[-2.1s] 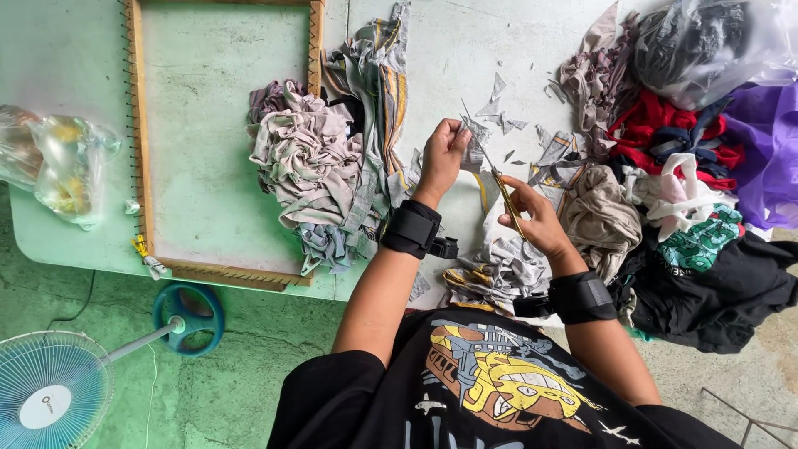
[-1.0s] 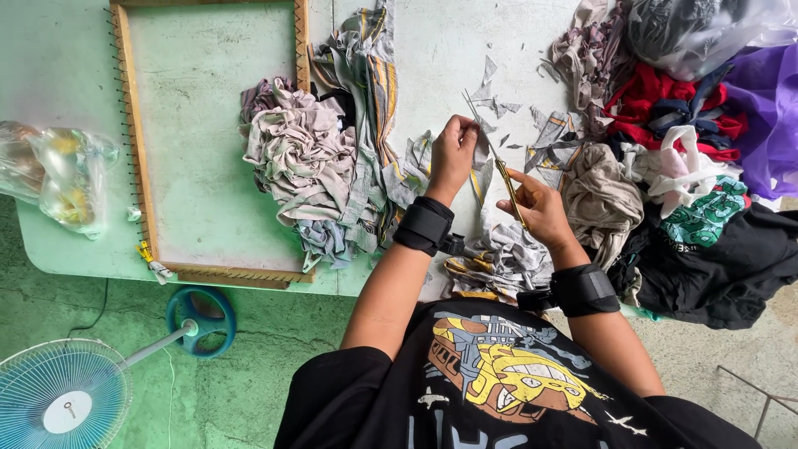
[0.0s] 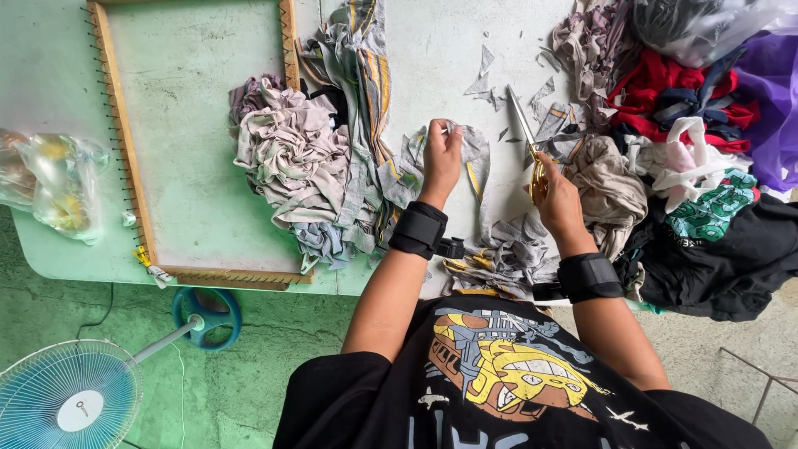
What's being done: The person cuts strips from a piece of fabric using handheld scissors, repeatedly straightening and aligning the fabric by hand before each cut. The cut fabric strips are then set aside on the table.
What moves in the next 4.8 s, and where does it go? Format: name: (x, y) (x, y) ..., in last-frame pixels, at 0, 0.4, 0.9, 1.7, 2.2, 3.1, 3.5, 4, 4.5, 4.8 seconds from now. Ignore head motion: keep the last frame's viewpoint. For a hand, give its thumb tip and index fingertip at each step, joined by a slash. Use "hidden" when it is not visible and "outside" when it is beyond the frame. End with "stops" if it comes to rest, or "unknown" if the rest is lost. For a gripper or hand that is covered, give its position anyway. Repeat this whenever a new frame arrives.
grey fabric strip with yellow stripe: (471, 145) (469, 135) (469, 139) (500, 163) (485, 177) (429, 141) (476, 137) (503, 168) (493, 169) (488, 176)
left hand: (459, 128)/(455, 131) (452, 114)/(451, 114) (431, 109)/(437, 108) (496, 162)/(500, 161) (480, 172)/(482, 172) (415, 138)/(407, 140) (470, 128)/(465, 128) (505, 181)/(496, 160) (417, 185)/(408, 188) (440, 181)/(433, 156)
right hand: (528, 186)/(539, 155) (519, 191)/(533, 150) (497, 168)/(497, 151) (509, 156)/(490, 152) (488, 178)/(487, 176) (499, 189)/(500, 191) (509, 161)/(510, 161) (528, 161)/(524, 161) (584, 152)/(581, 154) (540, 160)/(538, 160)

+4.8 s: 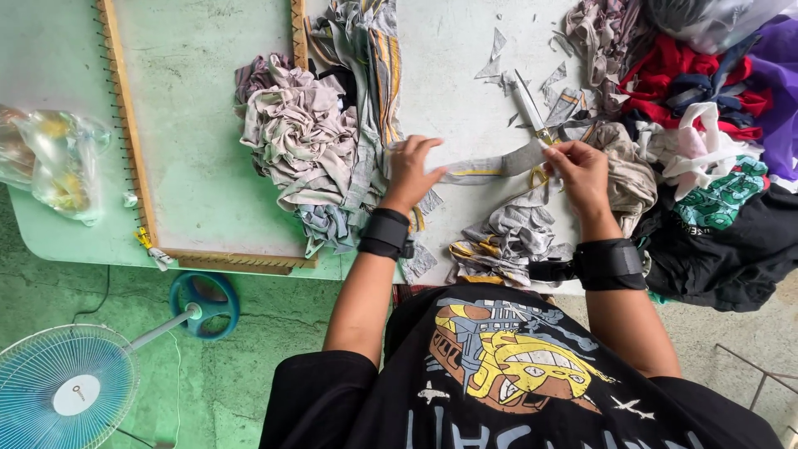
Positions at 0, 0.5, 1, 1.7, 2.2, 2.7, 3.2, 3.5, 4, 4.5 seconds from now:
grey fabric strip with yellow stripe: (496, 166) (522, 154) (519, 148) (522, 145) (518, 150) (518, 150) (507, 155) (499, 154) (482, 163) (497, 163)
left hand: (446, 170)/(440, 144) (517, 160)/(524, 141) (511, 149)/(506, 149) (515, 146)/(513, 146) (515, 151)/(514, 148) (511, 151)/(508, 152) (508, 158)/(505, 152) (490, 150)/(490, 150) (481, 147)/(485, 148) (498, 162)/(498, 157)
right hand: (551, 149)/(548, 150) (541, 148)/(538, 149) (534, 148)/(529, 146) (534, 142)/(531, 144) (517, 151)/(517, 154) (526, 144)/(527, 145) (508, 147)/(506, 151) (503, 168)/(500, 146) (489, 170)/(492, 165) (505, 155)/(510, 156)

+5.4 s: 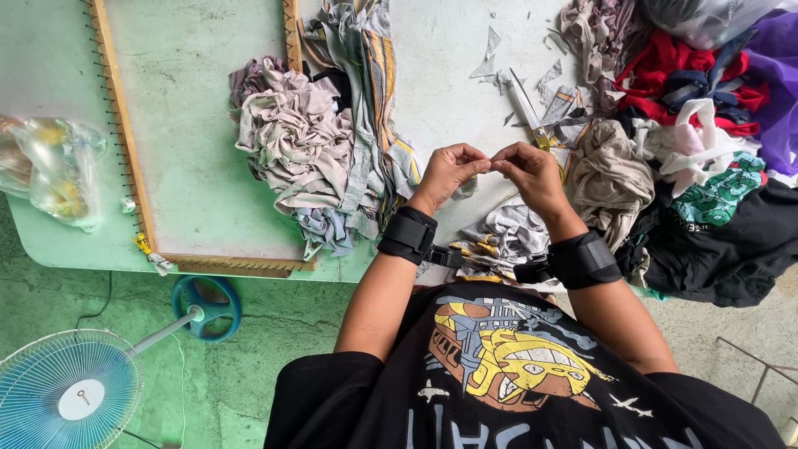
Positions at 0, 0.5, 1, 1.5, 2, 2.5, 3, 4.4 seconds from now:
left hand: (487, 165)/(489, 161) (490, 166)/(490, 162) (493, 159)/(491, 155) (487, 153)/(494, 160) (487, 153)/(492, 157) (485, 144)/(482, 148) (487, 157)/(482, 156) (484, 182)/(483, 187)
right hand: (496, 164)/(495, 159) (495, 155)/(495, 159) (496, 159)/(501, 158) (497, 157)/(497, 149) (495, 157)/(496, 153) (493, 161)/(497, 161) (487, 165)/(484, 172) (492, 186)/(498, 184)

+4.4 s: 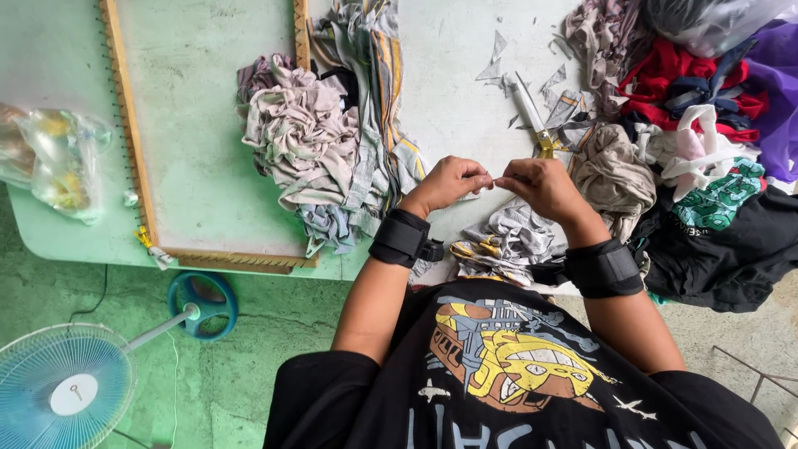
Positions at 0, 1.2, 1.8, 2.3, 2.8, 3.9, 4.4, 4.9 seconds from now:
gold-handled scissors: (542, 135) (542, 135) (542, 135) (542, 135) (542, 135) (540, 144) (493, 160) (494, 158)
grey fabric strip with yellow stripe: (490, 183) (500, 157) (509, 157) (505, 149) (475, 178) (465, 158) (468, 167) (472, 166)
left hand: (490, 181)/(489, 185) (493, 159)/(500, 159) (498, 161)/(504, 161) (497, 151)/(502, 152) (453, 161)/(452, 161) (457, 135)/(456, 133) (473, 128)/(472, 126) (480, 131)/(480, 128)
right hand: (498, 184)/(504, 183) (512, 155)/(517, 153) (506, 169)/(507, 176) (494, 169)/(501, 175) (509, 205)/(500, 186) (545, 184)/(552, 148) (495, 214)/(503, 162) (494, 204)/(503, 166)

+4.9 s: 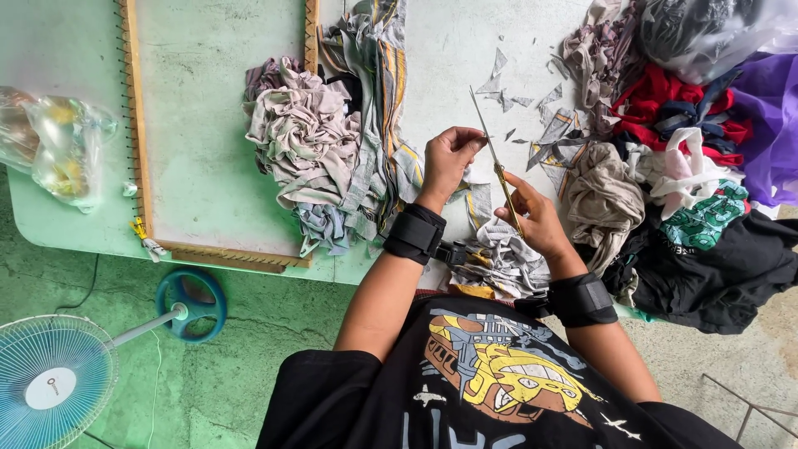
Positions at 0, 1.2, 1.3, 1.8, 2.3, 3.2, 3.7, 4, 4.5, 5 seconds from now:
gold-handled scissors: (497, 167) (535, 116) (537, 118) (497, 173) (498, 171) (525, 169) stops
grey fabric strip with yellow stripe: (474, 175) (500, 160) (499, 159) (473, 169) (477, 168) (453, 160) (492, 188) (507, 154) (492, 175) (486, 173)
left hand: (484, 140)/(484, 138) (495, 170)/(502, 157) (493, 165)/(497, 155) (476, 147)/(475, 137) (479, 147)/(477, 139) (433, 162)/(421, 148) (495, 176)/(489, 162) (428, 167)/(417, 172) (455, 173)/(455, 178) (432, 179)/(427, 184)
right hand: (494, 212)/(505, 176) (503, 163)/(527, 129) (505, 163)/(531, 130) (491, 216)/(499, 178) (492, 212)/(499, 181) (524, 210)/(529, 168) (494, 194)/(501, 147) (614, 151)/(617, 147) (512, 186)/(525, 142) (551, 171)/(549, 165)

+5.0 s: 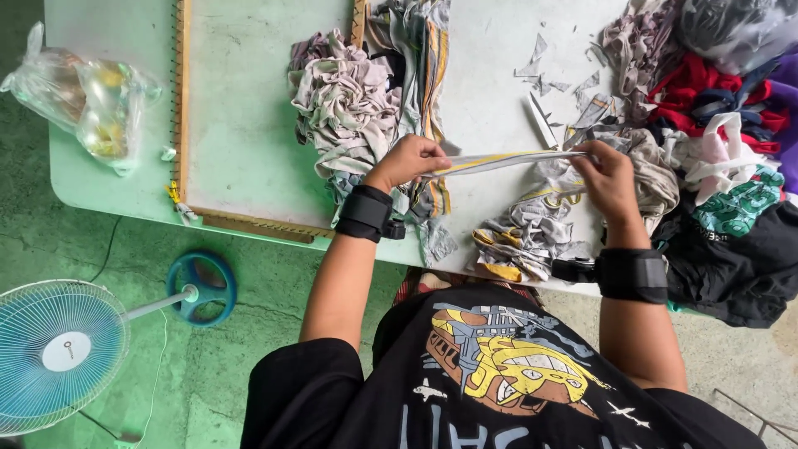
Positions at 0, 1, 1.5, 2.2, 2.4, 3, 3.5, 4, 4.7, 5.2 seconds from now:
gold-handled scissors: (554, 148) (554, 148) (554, 148) (554, 148) (554, 148) (554, 148) (554, 148) (554, 148) (611, 139) (614, 133)
grey fabric strip with yellow stripe: (505, 160) (465, 113) (535, 144) (563, 147) (547, 141) (547, 141) (534, 161) (511, 126) (514, 101) (515, 94)
left hand: (450, 163)/(445, 168) (466, 120)/(464, 115) (529, 157)/(531, 129) (475, 196)/(468, 198) (500, 169)/(494, 146) (544, 140)/(555, 130) (513, 196)/(517, 193) (513, 125)/(506, 129) (512, 95)/(509, 106) (514, 81)/(517, 83)
right hand: (571, 160)/(570, 155) (474, 239)/(473, 230) (533, 156)/(527, 143) (642, 94)/(650, 100) (588, 106)/(599, 105) (579, 116)/(562, 112) (559, 125)/(555, 124) (536, 171)/(529, 159) (531, 180)/(551, 175) (558, 183)/(586, 159)

